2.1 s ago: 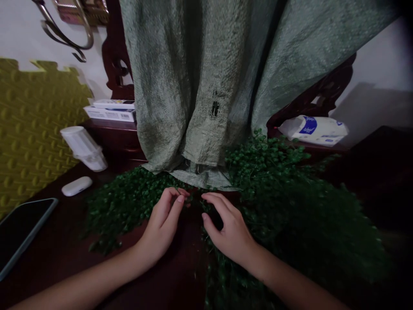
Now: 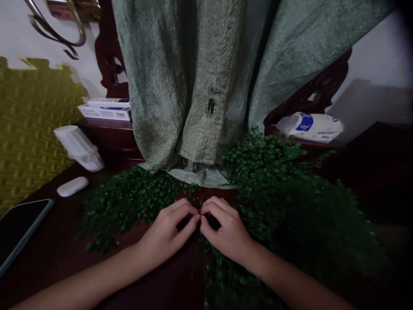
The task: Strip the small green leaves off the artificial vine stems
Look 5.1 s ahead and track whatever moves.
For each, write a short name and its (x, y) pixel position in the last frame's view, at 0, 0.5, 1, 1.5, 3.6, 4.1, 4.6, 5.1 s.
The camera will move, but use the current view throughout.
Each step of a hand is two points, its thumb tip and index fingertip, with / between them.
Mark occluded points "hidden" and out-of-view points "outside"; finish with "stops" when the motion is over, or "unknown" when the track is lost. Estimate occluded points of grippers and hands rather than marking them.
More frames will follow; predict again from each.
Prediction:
thin green artificial vine stem: (199, 214) (197, 219) (197, 222) (201, 224) (196, 211) (200, 220) (200, 224) (197, 224)
left hand: (197, 217)/(200, 222) (196, 222)/(193, 229) (197, 224)/(192, 233) (197, 220)/(195, 228) (200, 207)/(195, 215) (206, 228)/(199, 217) (201, 234)/(194, 218) (196, 231)/(194, 222)
right hand: (206, 216)/(202, 220) (204, 222)/(199, 228) (202, 225)/(198, 235) (212, 209)/(207, 207) (197, 244)/(200, 242) (201, 225)/(202, 220) (202, 227)/(202, 218) (200, 229)/(199, 224)

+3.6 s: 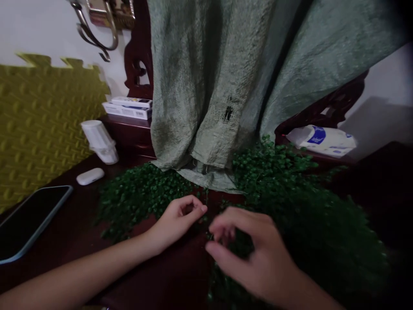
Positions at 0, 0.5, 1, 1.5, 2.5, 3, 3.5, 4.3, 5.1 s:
thin green artificial vine stem: (205, 211) (209, 220) (208, 224) (206, 224) (204, 228) (202, 226) (208, 225) hidden hidden
small green plastic leaf piece: hidden hidden hidden hidden hidden hidden (238, 215) (217, 211) (214, 219)
left hand: (210, 208)/(204, 215) (215, 229)/(207, 218) (209, 234)/(203, 218) (203, 231)/(202, 222) (201, 237)/(189, 220) (200, 234)/(191, 218) (209, 241)/(196, 227) (204, 288)/(209, 290) (202, 287)/(210, 290)
right hand: (209, 242)/(213, 240) (210, 226)/(210, 221) (211, 228)/(211, 219) (208, 229)/(208, 224) (209, 237)/(205, 240) (211, 236)/(208, 241) (236, 221)/(241, 224) (224, 215)/(220, 221) (221, 225)/(221, 238)

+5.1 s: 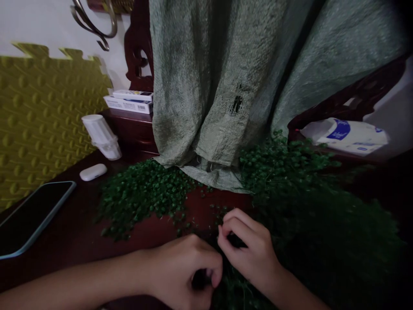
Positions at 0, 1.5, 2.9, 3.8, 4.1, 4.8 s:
thin green artificial vine stem: hidden hidden (214, 223) (209, 227) (208, 233) (208, 235)
left hand: (205, 293)/(214, 298) (212, 277)/(219, 280) (218, 222)/(210, 216) (210, 229)/(202, 218) (208, 240)/(206, 219) (207, 241)/(205, 224)
right hand: (227, 228)/(227, 243) (225, 223)/(216, 223) (218, 232)/(211, 234) (216, 236)/(212, 228) (216, 238)/(211, 234) (216, 239)/(211, 237)

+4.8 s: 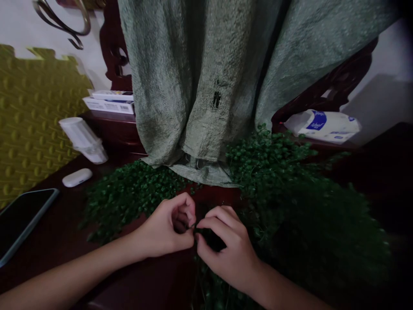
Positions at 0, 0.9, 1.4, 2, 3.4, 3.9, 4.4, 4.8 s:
thin green artificial vine stem: (195, 230) (197, 230) (196, 226) (196, 223) (195, 213) (194, 206) (198, 204) (198, 204)
left hand: (194, 236)/(192, 220) (196, 234)/(182, 222) (196, 229)/(180, 215) (196, 226)/(184, 213) (196, 214)/(187, 210) (191, 215)/(190, 209) (196, 208)/(196, 207) (198, 208)/(196, 208)
right hand: (203, 233)/(197, 231) (204, 234)/(201, 236) (205, 231)/(199, 223) (204, 225)/(200, 225) (205, 225)/(195, 214) (208, 222)/(201, 204) (210, 220)/(204, 199) (203, 223)/(203, 204)

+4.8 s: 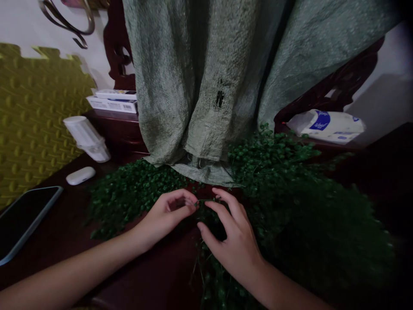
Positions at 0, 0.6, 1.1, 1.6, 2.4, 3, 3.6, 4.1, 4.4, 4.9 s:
thin green artificial vine stem: (200, 203) (203, 222) (202, 224) (199, 217) (200, 215) (202, 215) (202, 216) (203, 218) (202, 218) (201, 214)
left hand: (200, 207)/(198, 207) (203, 232)/(200, 227) (204, 224)/(203, 224) (204, 219)/(202, 216) (205, 219)/(202, 213) (204, 219)/(203, 212) (205, 219)/(202, 215) (205, 224)/(204, 218) (203, 220)/(201, 216) (203, 214)/(201, 212)
right hand: (205, 222)/(205, 203) (210, 224)/(206, 219) (211, 222)/(207, 225) (209, 220)/(202, 219) (209, 221)/(204, 212) (212, 220)/(207, 224) (211, 220)/(202, 217) (212, 222)/(203, 223) (210, 229)/(205, 223) (208, 220)/(203, 217)

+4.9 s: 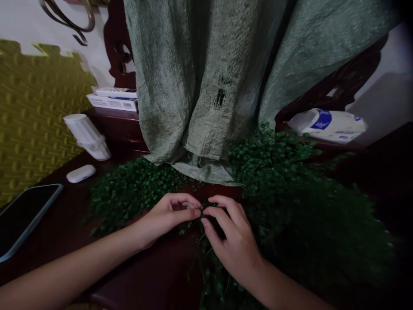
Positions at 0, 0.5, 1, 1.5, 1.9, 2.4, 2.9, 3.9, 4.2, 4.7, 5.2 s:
thin green artificial vine stem: (201, 213) (202, 214) (200, 215) (204, 220) (201, 217) (201, 215) (200, 218) (205, 244) (205, 243) (201, 215) (203, 220)
left hand: (204, 212)/(202, 211) (204, 216)/(202, 212) (205, 215)/(203, 213) (204, 221)/(206, 219) (203, 219)/(203, 217) (204, 211)/(204, 212) (205, 214)/(204, 218) (199, 243)/(205, 248) (201, 240)/(206, 246) (202, 208)/(204, 211) (206, 214)/(204, 219)
right hand: (208, 218)/(203, 216) (208, 219)/(202, 219) (209, 219)/(203, 217) (213, 224)/(206, 223) (208, 226)/(201, 218) (208, 219)/(202, 218) (208, 224)/(201, 224) (219, 212)/(217, 223) (217, 212)/(212, 203) (213, 214)/(208, 213) (208, 219)/(207, 224)

